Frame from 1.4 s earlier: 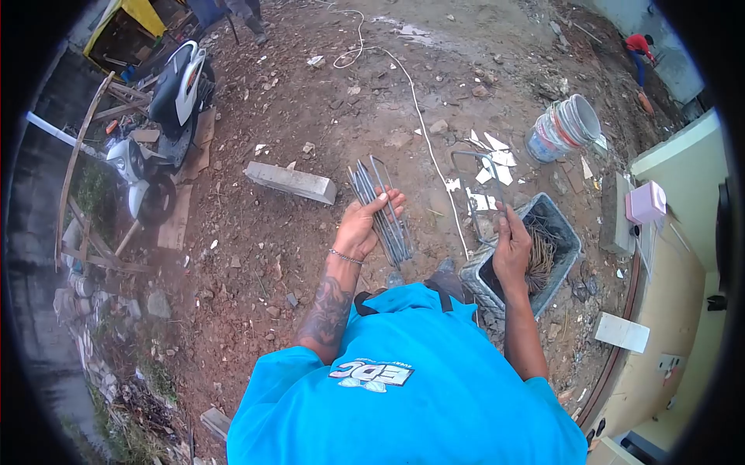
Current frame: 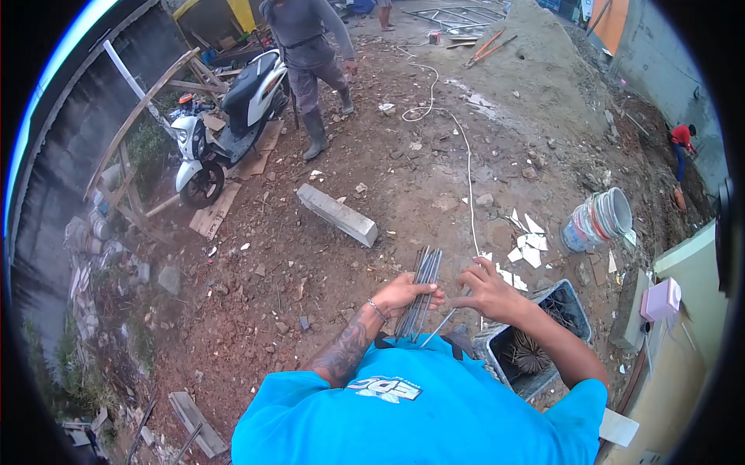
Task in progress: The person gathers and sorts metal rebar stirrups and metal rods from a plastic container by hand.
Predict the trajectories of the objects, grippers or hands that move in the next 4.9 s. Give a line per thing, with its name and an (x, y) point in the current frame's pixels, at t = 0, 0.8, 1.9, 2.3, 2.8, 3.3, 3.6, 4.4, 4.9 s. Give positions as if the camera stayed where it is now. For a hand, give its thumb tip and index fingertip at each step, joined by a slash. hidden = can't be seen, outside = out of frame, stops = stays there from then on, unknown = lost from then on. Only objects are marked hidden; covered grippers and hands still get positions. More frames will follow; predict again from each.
stack of grey rebar stirrups: (419, 293) (463, 302) (461, 308) (463, 318) (465, 296) (451, 301) (446, 299) (417, 275) (351, 296)
single grey rebar stirrup: (448, 316) (470, 299) hidden hidden hidden hidden hidden hidden hidden
small bunch of rebar stirrups: hidden hidden hidden (554, 310) (562, 310) (571, 316) (610, 316) (489, 288) (428, 268)
left hand: (435, 286)/(438, 286) (469, 299)/(470, 299) (460, 306)/(460, 308) (461, 313)/(460, 316) (462, 292)/(462, 295) (447, 298)/(448, 301) (443, 295)/(444, 298) (419, 271)/(420, 271) (358, 282)/(358, 280)
right hand: (472, 302)/(458, 302) (474, 295)/(477, 288) (551, 305)/(558, 297) (554, 308)/(556, 308) (569, 315)/(568, 318) (578, 321)/(577, 327) (619, 316)/(614, 326) (500, 284)/(494, 296) (436, 274)/(451, 249)

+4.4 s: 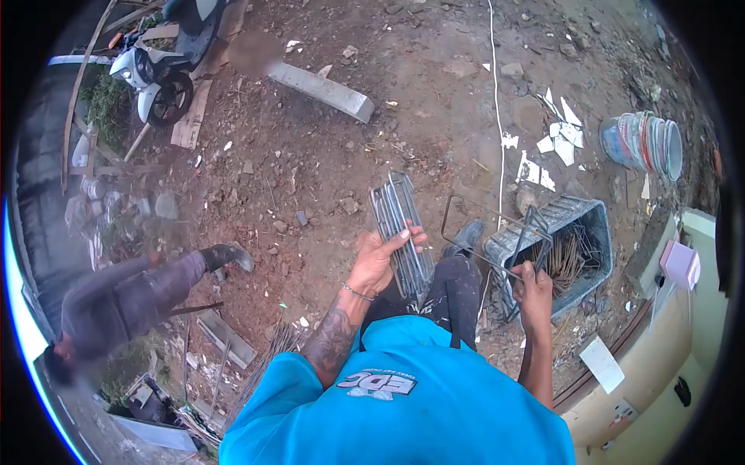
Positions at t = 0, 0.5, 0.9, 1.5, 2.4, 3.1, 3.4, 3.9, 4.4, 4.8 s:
stack of grey rebar stirrups: (403, 236) (300, 289) (296, 320) (334, 345) (339, 343) (325, 360) (312, 383) (312, 385) (306, 377) (306, 377)
small bunch of rebar stirrups: (512, 260) (420, 227) (372, 243) (377, 243) (399, 244) (377, 253) (346, 248) (350, 258) (319, 276) (324, 275)
left hand: (405, 232)/(408, 224) (302, 277)/(304, 269) (284, 309)/(285, 304) (315, 338)/(316, 331) (324, 337)/(324, 330) (310, 357)/(310, 347) (300, 382)/(297, 368) (303, 381)/(297, 368) stops
right hand: (529, 262)/(517, 274) (430, 246)/(462, 201) (360, 233)/(383, 232) (367, 237)/(386, 236) (383, 238)/(394, 229) (353, 244)/(362, 235) (331, 238)/(339, 227) (337, 242)/(343, 232) (309, 255)/(318, 254) (313, 254)/(323, 255)

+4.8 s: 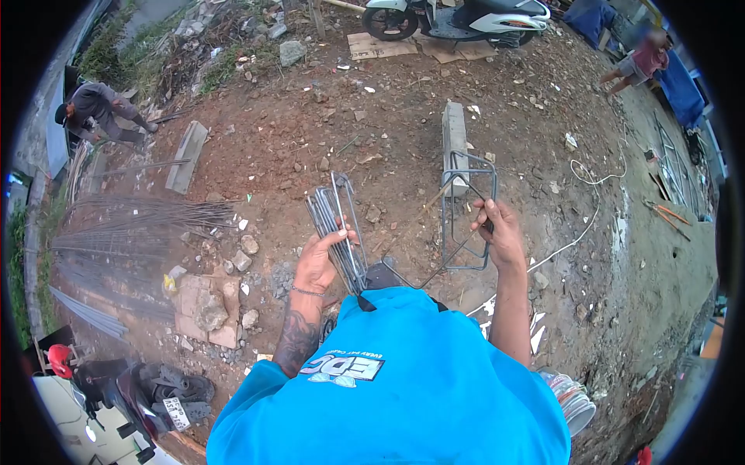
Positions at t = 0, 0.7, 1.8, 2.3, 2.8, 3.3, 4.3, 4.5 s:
stack of grey rebar stirrups: (339, 235) (345, 244) (376, 242) (377, 247) (390, 260) (383, 261) (382, 255) (383, 251)
small bunch of rebar stirrups: (468, 212) (492, 230) (443, 251) (437, 253) (422, 257) (428, 260) (436, 257) (436, 252)
left hand: (344, 232)/(346, 220) (350, 231)/(354, 224) (387, 234)/(389, 230) (392, 248)/(394, 241) (409, 265)/(406, 258) (399, 263)/(400, 256) (389, 252)/(392, 243) (388, 249)/(393, 243)
right hand: (490, 201)/(477, 206) (495, 229)/(491, 226) (443, 256)/(436, 251) (439, 239)/(435, 237) (417, 231)/(417, 232) (463, 232)/(456, 227) (466, 225)/(459, 233) (468, 225)/(462, 228)

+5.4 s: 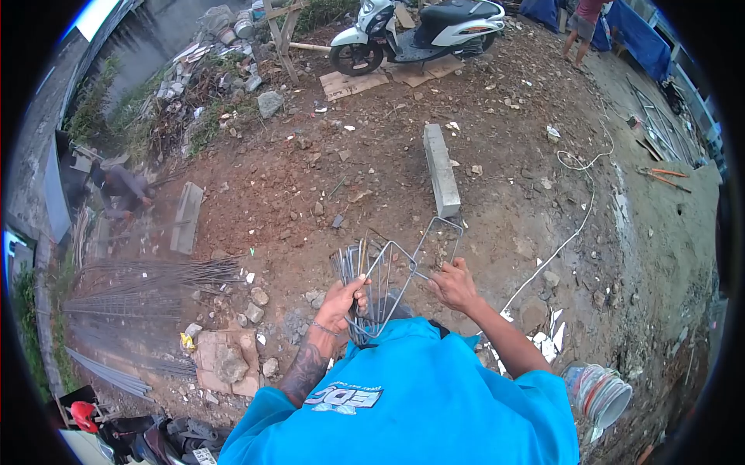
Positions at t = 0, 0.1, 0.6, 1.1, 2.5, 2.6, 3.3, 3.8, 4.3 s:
stack of grey rebar stirrups: (361, 288) (361, 292) (343, 272) (351, 293) (345, 280) (355, 282) (339, 315) (275, 302) (225, 284)
small bunch of rebar stirrups: (417, 267) (416, 273) (423, 271) (452, 251) (415, 298) (399, 293) (358, 296) (281, 292) (226, 273)
left hand: (363, 277)/(370, 283) (367, 280)/(371, 288) (354, 284)/(355, 292) (363, 316)/(362, 304) (357, 283)/(362, 282) (365, 286)/(370, 284) (343, 293)/(356, 295) (269, 280)/(281, 280) (214, 268)/(226, 268)
right hand: (433, 283)/(439, 283) (430, 291)/(436, 288) (442, 295)/(453, 293) (453, 282)/(465, 277) (445, 233)/(422, 248) (414, 232)/(400, 251) (347, 270)/(352, 277) (267, 275)/(272, 278) (215, 264)/(219, 264)

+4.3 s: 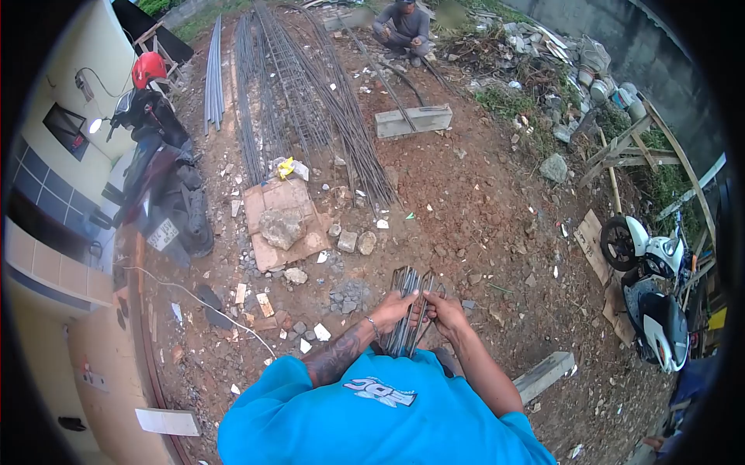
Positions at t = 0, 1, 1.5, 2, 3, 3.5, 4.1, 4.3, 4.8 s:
stack of grey rebar stirrups: (405, 312) (454, 184) (431, 144) (404, 93) (450, 182) (491, 380) (459, 457) outside outside
small bunch of rebar stirrups: (420, 314) (459, 182) hidden hidden hidden hidden hidden hidden hidden
left hand: (420, 293)/(423, 303) (465, 176)/(462, 173) (428, 134)/(433, 137) (403, 86)/(406, 89) (440, 172)/(435, 172) (486, 388)/(480, 385) (464, 461)/(462, 459) outside outside
right hand: (425, 294)/(427, 298) (452, 156)/(449, 169) (440, 144)/(437, 154) (411, 97)/(413, 105) (460, 176)/(458, 181) (443, 352)/(445, 355) (354, 382)/(347, 378) outside outside

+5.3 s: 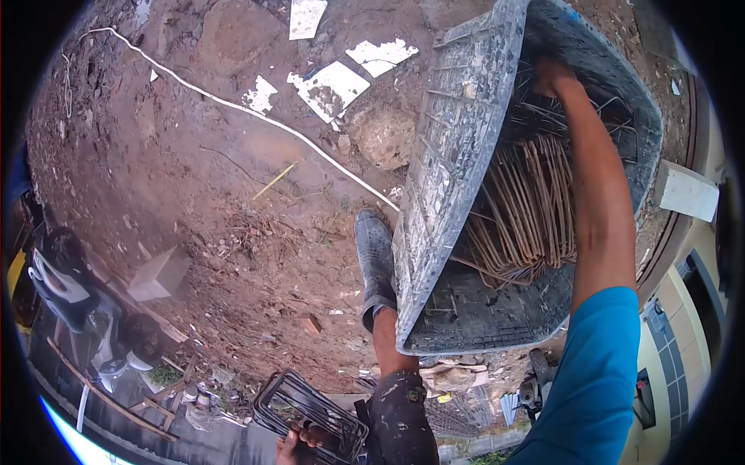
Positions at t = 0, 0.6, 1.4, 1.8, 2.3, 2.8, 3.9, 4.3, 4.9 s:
stack of grey rebar stirrups: (311, 418) (278, 425) outside outside outside outside outside outside outside
tangled bunch of grey rebar stirrups: (553, 107) (547, 111) (623, 213) (661, 324) (589, 260) (569, 234) (546, 198) (638, 349) outside
left hand: (290, 434)/(303, 438) (260, 437)/(267, 433) outside outside outside outside outside outside outside
right hand: (541, 86)/(543, 76) (553, 107)/(557, 92) (621, 304)/(632, 311) (647, 410)/(655, 422) (545, 371)/(551, 374) (515, 312)/(562, 291) (547, 194)/(545, 195) (645, 390)/(635, 395) unknown

